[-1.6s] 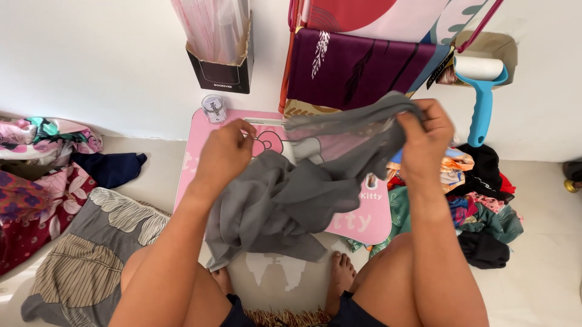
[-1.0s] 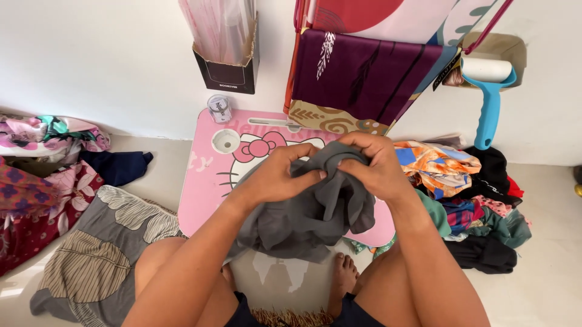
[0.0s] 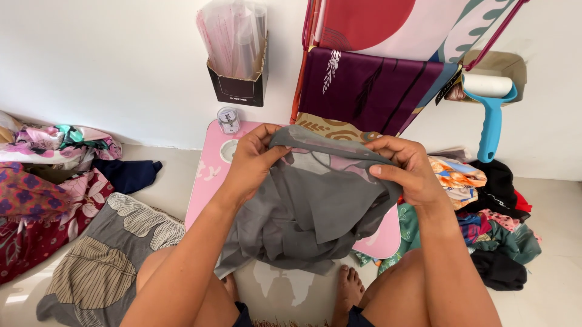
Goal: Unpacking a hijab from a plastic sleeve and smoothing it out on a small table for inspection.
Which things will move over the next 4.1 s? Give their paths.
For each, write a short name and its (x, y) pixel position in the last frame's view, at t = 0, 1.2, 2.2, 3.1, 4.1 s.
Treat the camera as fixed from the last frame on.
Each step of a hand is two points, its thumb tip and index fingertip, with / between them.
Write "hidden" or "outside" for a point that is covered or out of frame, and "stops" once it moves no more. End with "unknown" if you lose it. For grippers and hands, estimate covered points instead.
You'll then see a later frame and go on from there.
sheer dark gray hijab: (309, 200) (312, 211) (320, 223) (307, 223) (290, 200)
left hand: (292, 147)/(288, 135) (311, 157)/(312, 137) (321, 169)/(322, 161) (309, 156)/(308, 154) (157, 111)/(158, 116)
right hand: (377, 171)/(369, 153) (319, 162)/(321, 154) (324, 153)/(322, 149) (314, 173)/(314, 168) (359, 165)/(362, 162)

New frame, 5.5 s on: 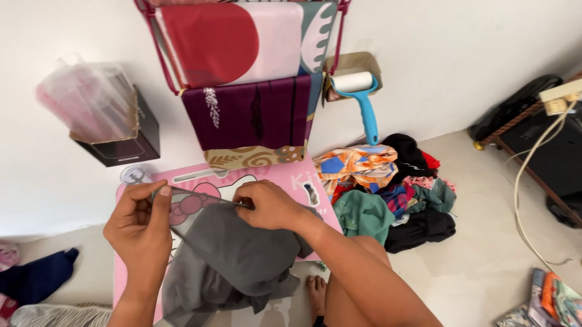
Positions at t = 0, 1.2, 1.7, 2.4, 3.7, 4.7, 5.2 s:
sheer dark gray hijab: (232, 254) (236, 256) (220, 241) (230, 239) (246, 240) (246, 241) (251, 244)
left hand: (166, 192)/(165, 187) (252, 221)/(221, 178) (142, 187)/(143, 179) (70, 203)/(72, 203) (185, 177)/(192, 177) (222, 191)/(222, 185) (223, 197)/(230, 187)
right hand: (243, 212)/(238, 206) (246, 189)/(224, 181) (258, 178)/(245, 167) (313, 160)/(298, 142) (250, 214)/(247, 176) (242, 187)/(251, 182) (230, 207)/(229, 187)

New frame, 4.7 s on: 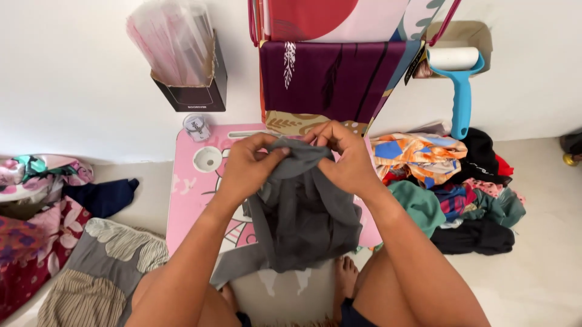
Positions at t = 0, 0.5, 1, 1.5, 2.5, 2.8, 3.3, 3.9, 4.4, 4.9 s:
sheer dark gray hijab: (298, 211) (306, 217) (285, 211) (272, 205) (278, 209) (287, 207) (280, 220) stops
left hand: (284, 153)/(284, 147) (287, 160)/(297, 152) (212, 132)/(217, 120) (167, 128)/(165, 118) (235, 123)/(240, 116) (233, 111)/(241, 104) (240, 127)/(257, 105) (272, 143)/(268, 114) (293, 170)/(289, 139) (294, 166)/(295, 157)
right hand: (307, 154)/(319, 150) (291, 173)/(294, 151) (313, 173)/(316, 161) (338, 146)/(343, 137) (318, 139)/(319, 135) (320, 136)/(325, 124) (279, 159)/(280, 151) (282, 157)/(281, 153) (297, 161)/(295, 161) (307, 168)/(306, 163)

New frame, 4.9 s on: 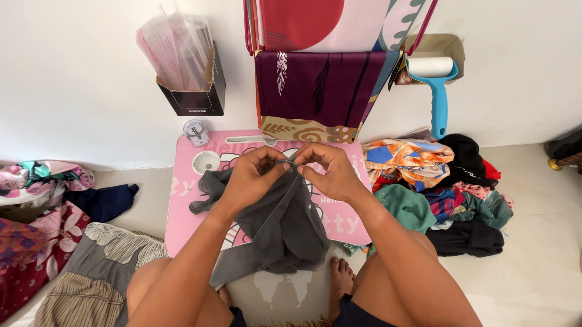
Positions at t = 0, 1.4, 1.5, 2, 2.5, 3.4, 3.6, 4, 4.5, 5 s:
sheer dark gray hijab: (273, 220) (276, 217) (275, 218) (284, 206) (304, 196) (295, 215) (282, 206) (285, 206) (291, 220) (277, 238)
left hand: (286, 167)/(287, 159) (283, 170)/(289, 166) (280, 172)/(287, 167) (249, 182)/(252, 172) (196, 174)/(202, 166) unknown
right hand: (297, 168)/(296, 164) (301, 159)/(300, 145) (302, 158)/(302, 144) (340, 144)/(345, 130) (424, 116)/(433, 105) outside (509, 96)/(533, 84) (443, 103)/(453, 95) (389, 118)/(398, 105) (307, 155)/(303, 146)

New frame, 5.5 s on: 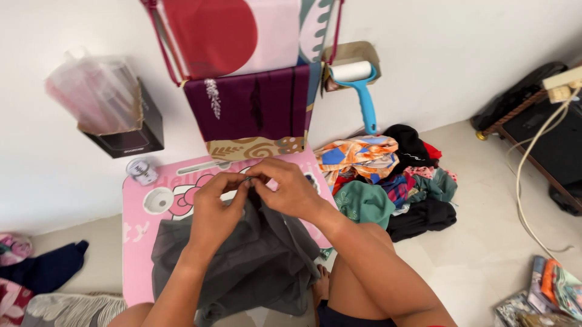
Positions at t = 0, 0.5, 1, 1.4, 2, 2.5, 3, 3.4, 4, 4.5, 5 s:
sheer dark gray hijab: (246, 263) (244, 260) (232, 263) (228, 262) (228, 258) (225, 262) (223, 254) (220, 246) stops
left hand: (246, 184)/(248, 180) (238, 183)/(240, 181) (224, 182)/(226, 178) (217, 178)/(220, 173) (206, 172)/(207, 168) (196, 168)/(200, 167) (171, 166)/(174, 163) (162, 164)/(165, 161) (150, 162)/(154, 160) (146, 163)/(150, 160) (154, 168)/(159, 167)
right hand: (254, 179)/(247, 175) (247, 190)/(245, 177) (248, 198)/(249, 190) (251, 201)/(248, 196) (255, 208)/(258, 199) (242, 214)/(248, 212) (253, 211)/(254, 200) (251, 219)/(248, 207) (249, 223)/(249, 210) (252, 228)/(247, 220) (244, 230)/(239, 220)

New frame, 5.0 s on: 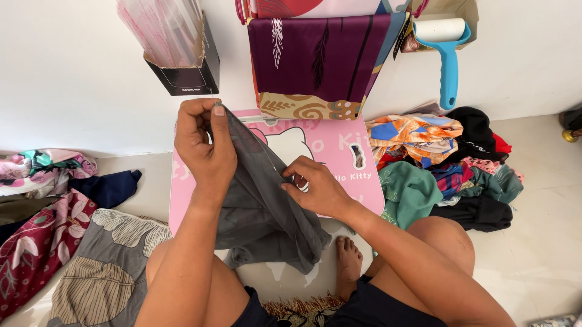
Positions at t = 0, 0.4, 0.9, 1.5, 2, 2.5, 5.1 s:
sheer dark gray hijab: (262, 202) (259, 209) (256, 205) (261, 211) (260, 213) (252, 212) (230, 216)
left hand: (213, 105)/(218, 105) (216, 106)/(220, 107) (200, 104)/(205, 101) (191, 107)/(190, 106) (199, 113)/(201, 113) (187, 117)/(189, 115) unknown
right hand: (287, 188)/(284, 177) (278, 191)/(285, 174) (291, 178)/(287, 174) (285, 187)/(284, 175) (277, 191)/(278, 185) (272, 193)/(272, 188) (360, 204)/(358, 194)

